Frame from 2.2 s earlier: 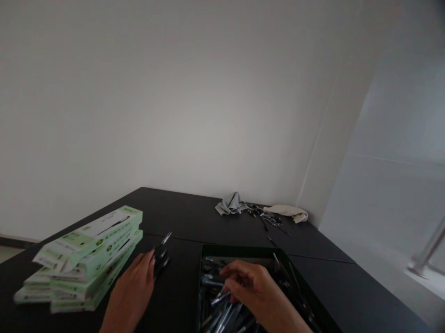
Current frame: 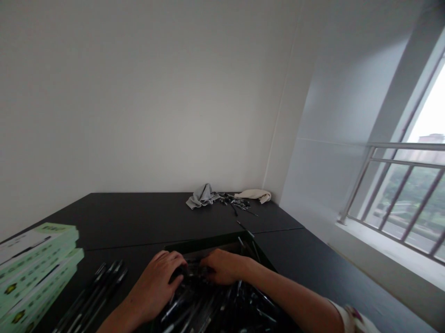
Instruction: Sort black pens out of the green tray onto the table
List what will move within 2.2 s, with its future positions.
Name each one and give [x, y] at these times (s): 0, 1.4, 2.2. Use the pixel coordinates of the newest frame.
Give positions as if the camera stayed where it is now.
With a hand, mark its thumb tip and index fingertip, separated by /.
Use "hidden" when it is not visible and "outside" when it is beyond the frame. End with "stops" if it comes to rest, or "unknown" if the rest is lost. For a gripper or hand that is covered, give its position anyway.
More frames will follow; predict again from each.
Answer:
black pen with clear barrel: hidden [202, 257] [168, 223]
left hand: [181, 275]/[189, 270] [192, 259]/[191, 264] [171, 235]/[174, 221]
right hand: [209, 282]/[201, 280] [217, 257]/[213, 254] [225, 263]/[219, 266]

